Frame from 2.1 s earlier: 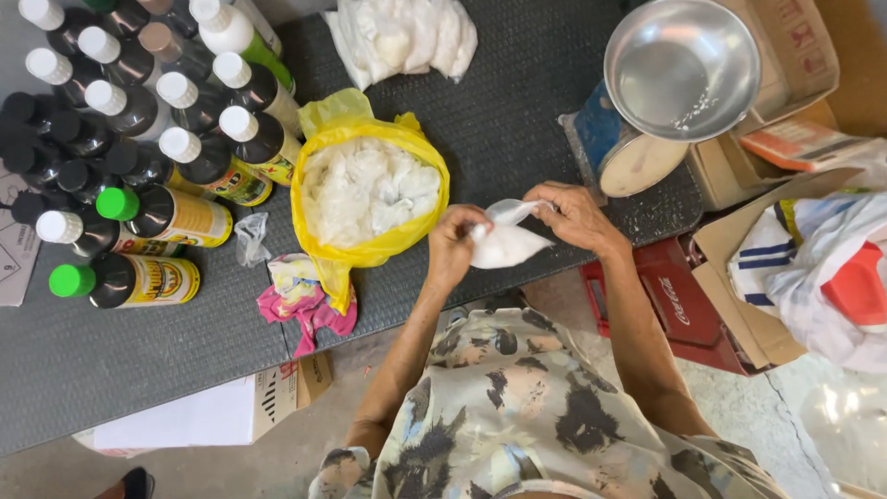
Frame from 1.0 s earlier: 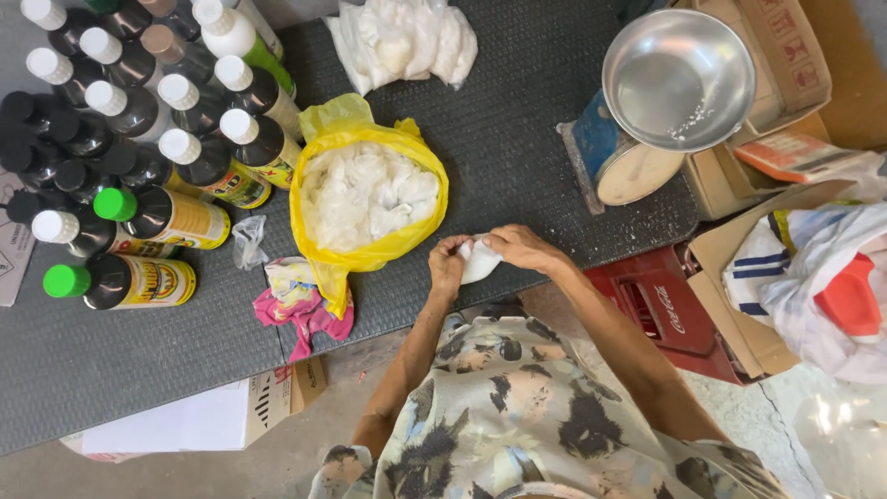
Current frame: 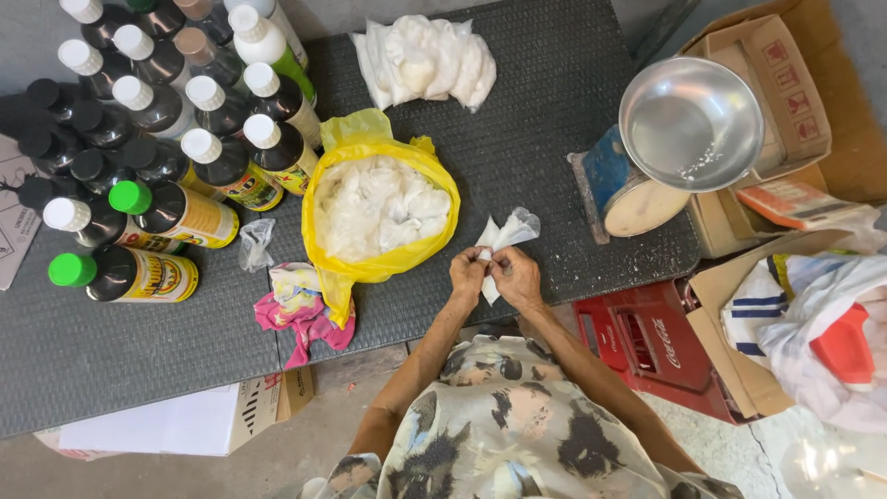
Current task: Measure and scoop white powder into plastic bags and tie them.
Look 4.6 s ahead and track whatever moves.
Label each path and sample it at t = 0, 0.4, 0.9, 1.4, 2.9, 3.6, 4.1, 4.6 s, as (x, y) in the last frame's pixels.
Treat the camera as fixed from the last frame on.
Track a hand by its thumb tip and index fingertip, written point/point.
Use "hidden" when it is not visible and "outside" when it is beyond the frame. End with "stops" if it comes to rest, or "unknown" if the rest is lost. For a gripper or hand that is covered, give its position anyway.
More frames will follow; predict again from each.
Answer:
small plastic bag of white powder: (492, 261) (485, 256) (483, 257) (480, 263) (481, 267) (432, 121) (449, 116) (449, 116)
left hand: (489, 251)/(490, 250) (482, 255)/(480, 249) (484, 257)/(483, 252) (478, 250)/(482, 247) (482, 282)/(451, 239) (435, 233)/(412, 210) (470, 222)/(469, 214) (650, 155)/(602, 134)
right hand: (491, 262)/(494, 257) (489, 255)/(491, 252) (493, 249)/(495, 247) (485, 247)/(485, 247) (477, 255)/(466, 243) (439, 114)/(439, 99) (493, 203)/(491, 199) (580, 306)/(584, 288)

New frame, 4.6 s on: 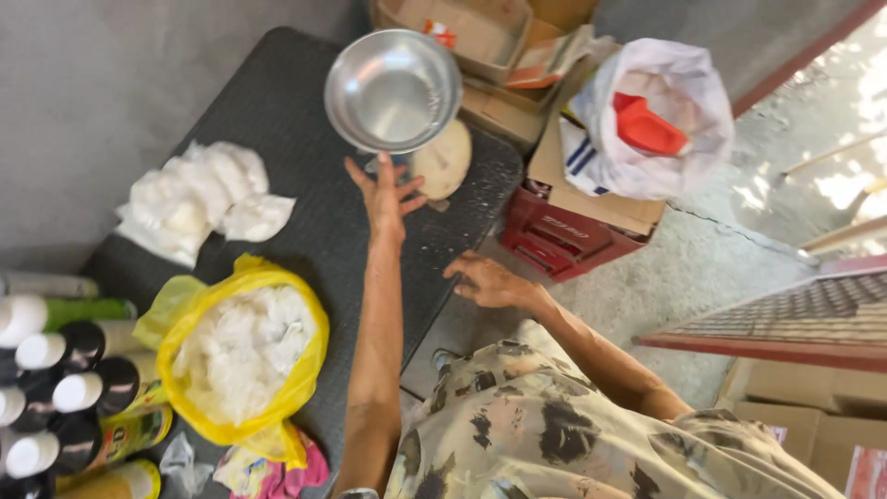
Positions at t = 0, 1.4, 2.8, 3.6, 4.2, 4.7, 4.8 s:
round metal weighing bowl: (392, 91) (733, 73) (697, 62) (528, 79) (403, 136) (402, 115) (412, 115)
left hand: (381, 155)/(346, 164) (657, 122)/(698, 67) (653, 125)/(631, 93) (535, 132)/(505, 128) (392, 177)/(399, 171) (379, 173)/(398, 173) (385, 186)/(400, 175)
right hand: (457, 289)/(448, 274) (815, 49)/(733, 58) (727, 72)/(730, 35) (654, 136)/(656, 111) (485, 133)/(478, 115) (456, 148)/(450, 126) (479, 153)/(470, 127)

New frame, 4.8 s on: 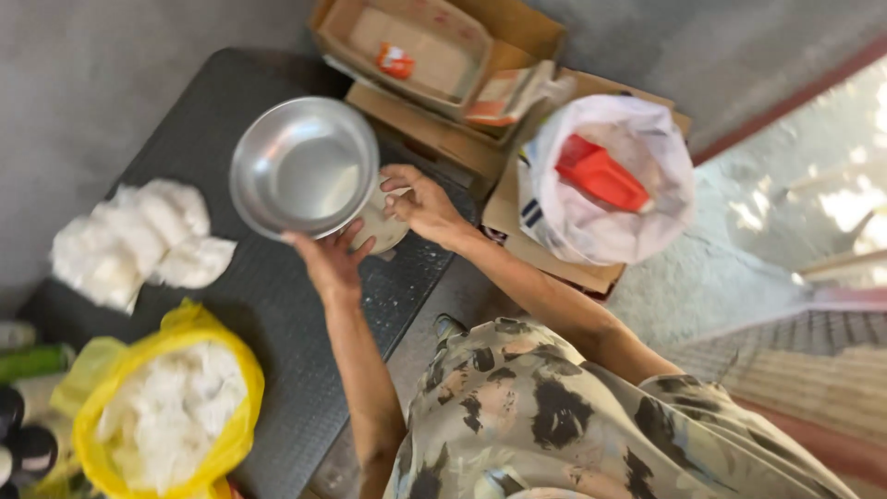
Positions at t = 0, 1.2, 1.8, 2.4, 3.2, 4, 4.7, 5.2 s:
round metal weighing bowl: (304, 169) (327, 188) stops
white sack with red scoop: (610, 180) (634, 157) (609, 171) (609, 168) (629, 174) (629, 187) (653, 185) (633, 189)
left hand: (289, 234)/(320, 215) (607, 189)/(586, 182) (582, 218)/(564, 205) (634, 189)/(611, 175) (583, 228)/(574, 215) (584, 197)/(561, 190) (605, 193)/(577, 171) (670, 195)/(643, 162)
right hand: (398, 201)/(391, 172) (749, 174)/(743, 177) (712, 192)/(713, 193) (652, 178)/(652, 173) (722, 159)/(719, 162) (685, 172)/(699, 152) (695, 164)/(720, 152) (653, 167)/(629, 156)

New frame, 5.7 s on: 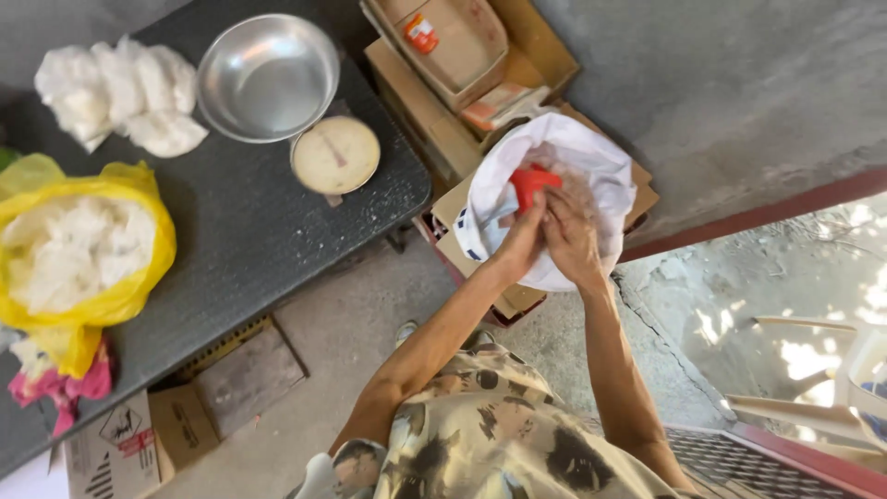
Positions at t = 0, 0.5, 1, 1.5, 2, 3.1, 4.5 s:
white sack with red scoop: (552, 201) (570, 211) (566, 216) (569, 207) (565, 205) (578, 181) (565, 210)
left hand: (540, 192)/(558, 193) (560, 154)/(551, 126) (531, 141)/(538, 134) (526, 143)/(533, 126) (503, 151)/(495, 121) (514, 202)/(515, 194) (498, 241)/(492, 242)
right hand: (566, 210)/(557, 188) (637, 197)/(659, 179) (664, 212)/(666, 185) (669, 209)/(676, 181) (648, 223)/(675, 211) (634, 230)/(632, 223) (604, 259)/(606, 255)

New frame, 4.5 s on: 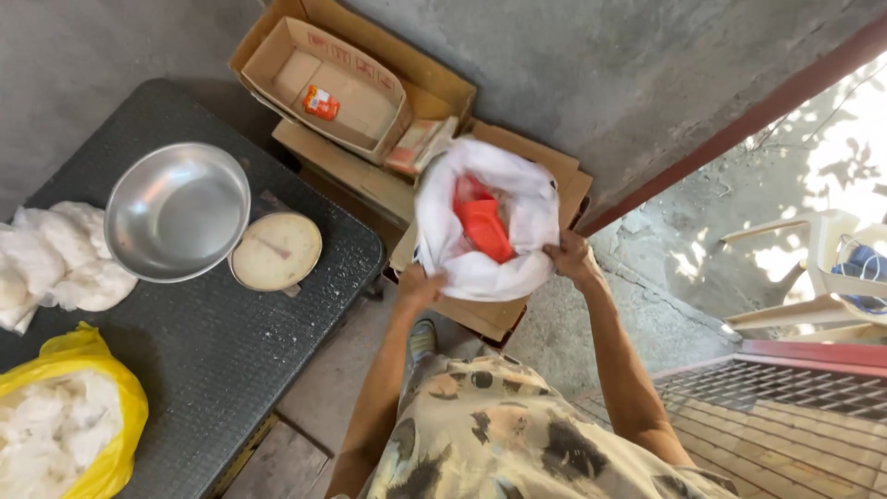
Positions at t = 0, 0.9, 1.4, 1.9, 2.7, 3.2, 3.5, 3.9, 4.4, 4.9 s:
white sack with red scoop: (488, 219) (495, 208) (504, 200) (504, 222) (482, 220) (471, 243) (484, 234) (465, 273) (281, 339) (281, 339)
left hand: (447, 274)/(443, 276) (431, 211)/(431, 220) (427, 201)/(431, 205) (444, 230)/(429, 225) (429, 247)/(397, 238) (434, 256)/(395, 246) (429, 289)/(405, 275) (359, 362)/(345, 349) (222, 482)/(209, 470) outside
right hand: (544, 242)/(545, 238) (561, 179)/(572, 184) (586, 156)/(593, 151) (548, 224)/(594, 180) (529, 231)/(555, 179) (490, 272)/(483, 253) (515, 231)/(522, 230) (476, 253)/(477, 227) (274, 426)/(251, 404) (194, 477)/(176, 469)

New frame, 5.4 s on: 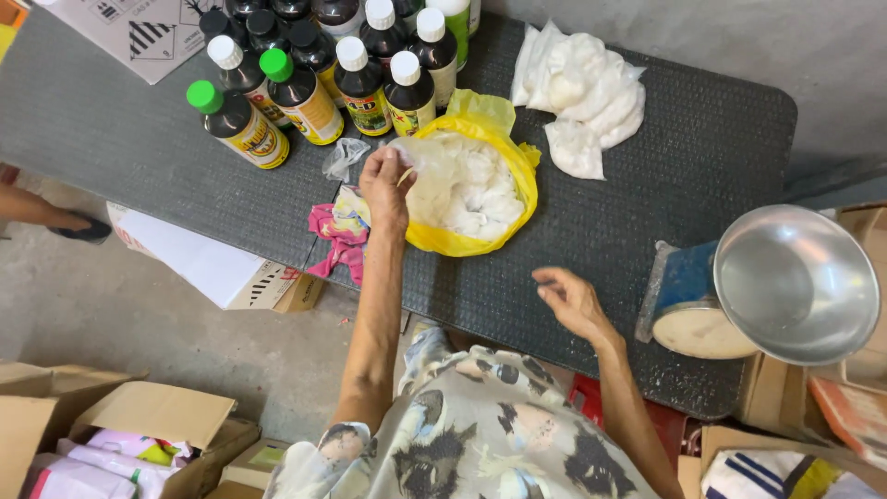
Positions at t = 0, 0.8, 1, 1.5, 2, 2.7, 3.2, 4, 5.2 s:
empty clear plastic bag: (427, 169) (521, 174) (577, 183) (587, 210) (613, 221) (574, 274) (600, 259) (571, 238) (589, 222)
left hand: (389, 152)/(393, 154) (489, 122)/(489, 130) (528, 135)/(530, 111) (537, 172)/(543, 175) (532, 194)/(534, 174) (567, 238)/(567, 241) (562, 223)/(563, 234) (561, 184)/(570, 192) (566, 212)/(568, 202)
right hand: (540, 291)/(536, 274) (566, 166)/(566, 166) (617, 175)/(615, 172) (665, 210)/(658, 203) (675, 231)/(680, 230) (605, 275)/(609, 272) (665, 255)/(659, 252) (607, 247)/(592, 248) (651, 217)/(637, 213)

